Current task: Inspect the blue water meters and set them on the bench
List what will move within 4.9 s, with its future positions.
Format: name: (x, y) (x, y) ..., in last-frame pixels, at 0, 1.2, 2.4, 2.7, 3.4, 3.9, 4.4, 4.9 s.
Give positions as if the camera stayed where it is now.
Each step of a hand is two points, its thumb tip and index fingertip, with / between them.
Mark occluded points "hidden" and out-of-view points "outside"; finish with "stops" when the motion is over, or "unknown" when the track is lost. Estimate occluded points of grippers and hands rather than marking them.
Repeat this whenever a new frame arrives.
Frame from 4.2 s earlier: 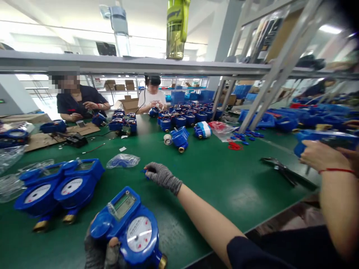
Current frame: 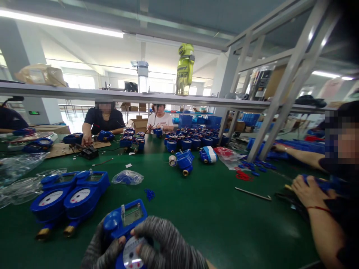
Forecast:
blue water meter: (130, 235) (123, 231) (124, 232) (120, 232) (115, 221) (127, 230) (127, 237) (125, 238)
left hand: (120, 228)/(114, 212) (116, 215)/(119, 196) (119, 214)/(120, 195) (108, 221)/(104, 204) (106, 238)/(100, 229) (109, 216)/(112, 210) (111, 213)/(116, 211) (111, 213)/(115, 212)
right hand: (139, 241)/(133, 228) (153, 195)/(152, 195) (142, 205)/(142, 205) (144, 213)/(143, 212) (155, 192)/(155, 192) (151, 201)/(151, 203) (153, 228)/(152, 229) (154, 235)/(151, 237)

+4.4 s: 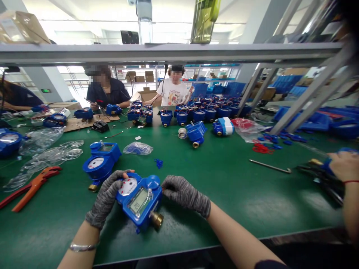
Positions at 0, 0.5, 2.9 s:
blue water meter: (139, 198) (138, 199) (136, 187)
left hand: (123, 179)/(127, 177) (123, 180)/(127, 179) (92, 153)/(98, 154)
right hand: (163, 192)/(162, 192) (164, 197)/(161, 199) (137, 182)/(147, 169)

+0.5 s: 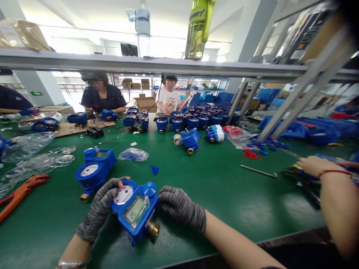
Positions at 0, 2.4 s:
blue water meter: (134, 207) (132, 194)
left hand: (119, 187)/(123, 186) (86, 159)/(92, 160)
right hand: (160, 205)/(157, 207) (133, 190)/(143, 175)

